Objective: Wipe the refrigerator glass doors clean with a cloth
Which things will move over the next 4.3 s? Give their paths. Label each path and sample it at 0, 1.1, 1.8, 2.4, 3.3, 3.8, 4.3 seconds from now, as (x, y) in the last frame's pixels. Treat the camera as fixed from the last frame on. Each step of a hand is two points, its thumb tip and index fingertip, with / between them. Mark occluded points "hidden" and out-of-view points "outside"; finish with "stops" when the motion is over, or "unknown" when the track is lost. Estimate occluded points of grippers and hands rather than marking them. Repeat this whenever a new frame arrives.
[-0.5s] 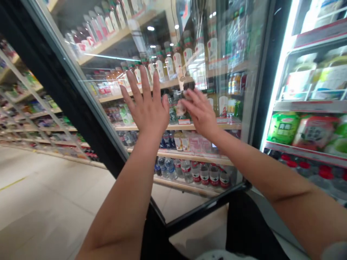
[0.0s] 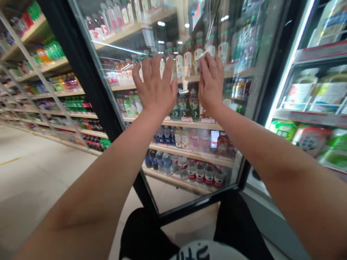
patterned beige cloth: (206, 58) hidden hidden hidden (194, 21) (179, 30) (192, 31)
left hand: (180, 80)/(175, 57) (168, 32)/(165, 6) (169, 33)/(163, 7) (168, 33)/(163, 10) (168, 37)/outside (167, 38)/(163, 0) (167, 34)/(160, 6)
right hand: (203, 74)/(197, 57) (198, 2)/outside (194, 15)/outside unknown

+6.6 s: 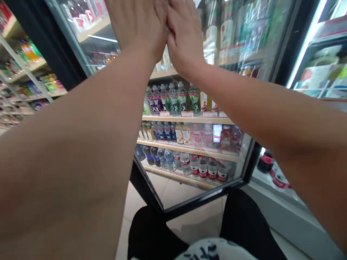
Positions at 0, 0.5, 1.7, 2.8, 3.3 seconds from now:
patterned beige cloth: (235, 19) (188, 14) hidden (153, 20) (182, 37)
black-framed glass refrigerator door: (182, 85) (182, 85) (182, 85) (186, 79) (184, 79)
right hand: (178, 23)/outside (191, 39)/outside (230, 48)/(233, 22) (192, 11)/outside (192, 11)/outside

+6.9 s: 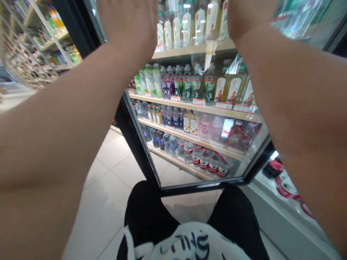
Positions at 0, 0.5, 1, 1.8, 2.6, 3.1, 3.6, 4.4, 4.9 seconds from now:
patterned beige cloth: hidden (180, 11) (197, 28) (195, 19) (180, 25) (192, 70) (183, 55) (163, 22) (201, 64)
left hand: (151, 4)/outside (176, 20)/outside (184, 42)/outside (194, 43)/outside (181, 51)/(181, 7) (184, 74)/(194, 46) unknown

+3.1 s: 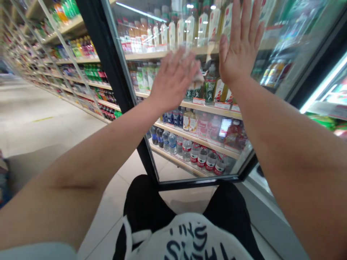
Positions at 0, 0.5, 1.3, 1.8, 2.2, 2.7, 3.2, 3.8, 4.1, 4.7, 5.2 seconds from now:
patterned beige cloth: (193, 71) (185, 56) (169, 27) (201, 65) (202, 63) (204, 61) (194, 45) (158, 7) (193, 61) (189, 39) (174, 8)
black-framed glass refrigerator door: (198, 74) (198, 74) (198, 74) (198, 74) (198, 74) (198, 74) (198, 74) (198, 74) (210, 56) (205, 65) (206, 69)
right hand: (224, 36)/(236, 1) (223, 36)/(235, 2) (226, 35)/(235, 0) (223, 38)/(236, 1) (222, 38)/(235, 3) (224, 38)/(234, 4) (226, 37)/(232, 5) (226, 40)/(231, 7) (224, 40)/(232, 9) (224, 41)/(235, 7) (225, 43)/(233, 2)

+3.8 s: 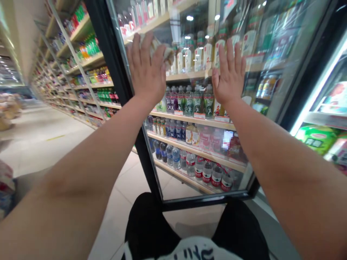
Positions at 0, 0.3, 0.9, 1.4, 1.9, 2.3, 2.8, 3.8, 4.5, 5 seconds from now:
patterned beige cloth: (162, 52) (191, 86) (186, 71) (173, 51) (190, 73) (197, 90) (185, 74) (185, 81) (187, 93) (192, 103)
black-framed glass refrigerator door: (202, 88) (204, 85) (202, 89) (203, 91) (203, 91) (203, 91) (203, 91) (200, 95) (197, 103) (199, 100)
left hand: (163, 65)/(165, 47) (189, 98)/(199, 90) (185, 87)/(194, 74) (176, 67)/(179, 44) (187, 86)/(195, 67) (191, 98)/(199, 80) (185, 89)/(192, 68) (180, 100)/(184, 71) (177, 104)/(174, 80) (177, 103)/(174, 80)
right hand: (216, 69)/(218, 47) (215, 70)/(219, 48) (215, 70)/(221, 47) (216, 71)/(219, 44) (215, 69)/(221, 46) (216, 69)/(221, 46) (216, 69)/(220, 46) (184, 92)/(180, 73) (194, 107)/(194, 91) (200, 107)/(191, 89)

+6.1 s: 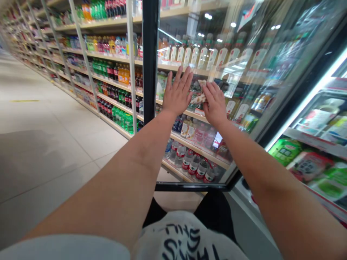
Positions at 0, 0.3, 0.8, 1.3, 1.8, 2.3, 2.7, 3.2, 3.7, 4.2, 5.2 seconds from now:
patterned beige cloth: (202, 94) (233, 83) (213, 89) (236, 89) (206, 95) (239, 87) (198, 95) (265, 87) (208, 79) (258, 60) (250, 70)
right hand: (207, 104)/(203, 85) (229, 96)/(239, 77) (215, 99)/(217, 81) (233, 101)/(246, 84) (212, 105)/(210, 86) (234, 99)/(247, 83) (203, 104)/(200, 85) (238, 91)/(240, 75) (216, 87)/(214, 66) (247, 67)/(259, 54) (242, 79)/(258, 59)

